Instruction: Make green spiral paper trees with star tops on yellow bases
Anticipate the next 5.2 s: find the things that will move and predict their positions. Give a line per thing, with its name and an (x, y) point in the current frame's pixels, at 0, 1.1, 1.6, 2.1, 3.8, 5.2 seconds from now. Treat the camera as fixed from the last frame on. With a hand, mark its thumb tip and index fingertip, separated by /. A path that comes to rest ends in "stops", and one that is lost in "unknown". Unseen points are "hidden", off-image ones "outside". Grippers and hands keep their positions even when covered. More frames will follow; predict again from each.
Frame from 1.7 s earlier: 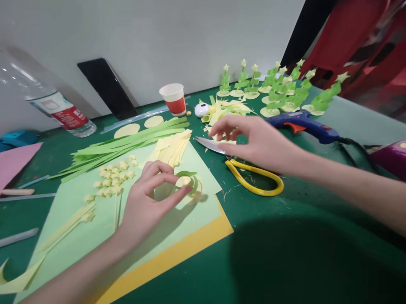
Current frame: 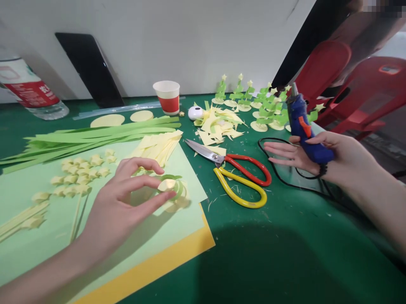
blue hot glue gun: (303, 127) (229, 176) (230, 174) (230, 174) hidden (257, 152)
left hand: (167, 190)/(162, 199) (173, 194)/(159, 205) (174, 193)/(160, 205) (175, 193)/(167, 202) (175, 195)/(162, 205) (171, 192)/(160, 206)
right hand: (300, 144)/(293, 136) (221, 204)/(240, 187) (227, 202)/(241, 186) (227, 199)/(242, 186) unknown

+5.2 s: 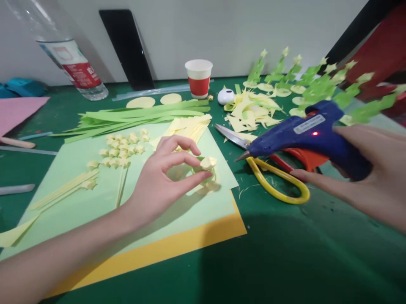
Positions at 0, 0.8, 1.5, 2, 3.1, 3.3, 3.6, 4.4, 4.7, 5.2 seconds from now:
blue hot glue gun: (315, 136) (325, 132) (329, 135) stops
green spiral paper tree with star and yellow base: (206, 173) (206, 172) (203, 169) (200, 171) (203, 186) (202, 191) (201, 195) (206, 163) stops
left hand: (208, 171)/(198, 182) (207, 169)/(200, 181) (208, 170)/(203, 179) (209, 176)/(204, 161) (201, 212)/(186, 219) (199, 208)/(189, 228) (206, 223)/(187, 227) (196, 196)/(201, 197) (196, 197)/(204, 192) (199, 200)/(207, 190)
right hand: (299, 170)/(326, 152) (307, 139)/(315, 127) (207, 170)/(203, 167) (209, 170)/(206, 174) (209, 162)/(220, 175) (204, 172)/(220, 181) (205, 177)/(223, 186) (211, 159)/(217, 166) (209, 162)/(213, 168) (211, 160)/(212, 168)

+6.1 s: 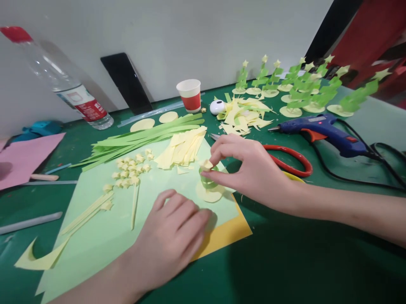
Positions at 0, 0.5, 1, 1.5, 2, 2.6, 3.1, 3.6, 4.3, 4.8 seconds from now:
green spiral paper tree with star and yellow base: (209, 178) (203, 181) (203, 183) (203, 182) (205, 166) (212, 155) (215, 150) (217, 145) (201, 181) (198, 187)
left hand: (205, 221)/(210, 219) (227, 222)/(217, 204) (225, 228)/(226, 211) (218, 220)/(224, 205) (161, 245)/(189, 205) (165, 184)/(177, 186) (193, 201)/(184, 174) (202, 197)/(194, 173) (187, 203)/(189, 197) (177, 191)/(182, 192)
right hand: (203, 171)/(212, 174) (202, 177)/(210, 183) (200, 176)/(210, 184) (200, 177)/(211, 184) (206, 158)/(216, 163) (209, 146)/(219, 147) (214, 140)/(222, 143) (215, 134)/(226, 138) (199, 173)/(210, 176) (200, 186)/(213, 191)

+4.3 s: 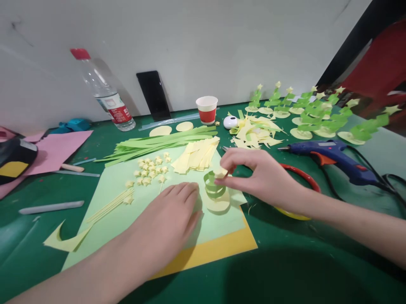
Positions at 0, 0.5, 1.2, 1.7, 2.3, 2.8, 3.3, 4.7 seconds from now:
green spiral paper tree with star and yellow base: (216, 187) (212, 193) (211, 193) (213, 191) (211, 194) stops
left hand: (198, 208)/(199, 203) (189, 195)/(193, 197) (196, 199)/(193, 193) (193, 199)/(201, 181) (194, 199)/(201, 187) (193, 199)/(203, 189) (193, 200)/(202, 188) (196, 193)/(210, 181)
right hand: (215, 181)/(225, 184) (214, 193)/(226, 199) (214, 196)/(214, 189) (212, 201)/(210, 182) (216, 195)/(213, 193) (215, 193)/(213, 196) (219, 192)/(212, 192) (211, 200)/(209, 188)

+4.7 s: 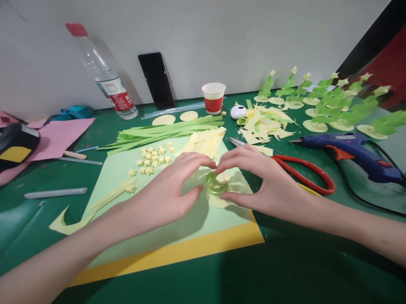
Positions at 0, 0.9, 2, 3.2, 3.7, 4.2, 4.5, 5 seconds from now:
green spiral paper tree with star and yellow base: (218, 186) (220, 184) (236, 177) (237, 197) (237, 196) (241, 160) (227, 177) (221, 184)
left hand: (201, 184)/(217, 172) (192, 172)/(211, 157) (233, 228)/(223, 224) unknown
right hand: (218, 192)/(216, 179) (228, 180)/(224, 175) (245, 153)/(250, 171) (260, 174)/(273, 192) (258, 175)/(272, 190) (268, 143)/(270, 153) (237, 169)/(238, 175) (233, 182)/(227, 189)

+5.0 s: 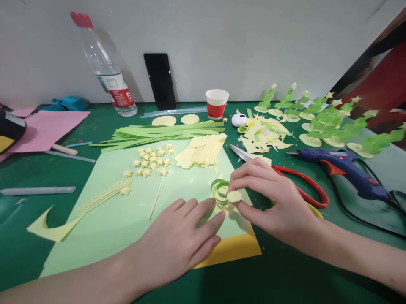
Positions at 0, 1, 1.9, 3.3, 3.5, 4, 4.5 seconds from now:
left hand: (218, 236)/(224, 217) (218, 237)/(228, 213) (214, 234)/(229, 214) (215, 236)/(222, 225) stops
right hand: (236, 192)/(229, 199) (236, 191)/(232, 196) (232, 196)/(230, 191) (231, 196)/(224, 186) (232, 196)/(225, 189) (234, 192)/(230, 198) (234, 192)/(233, 200)

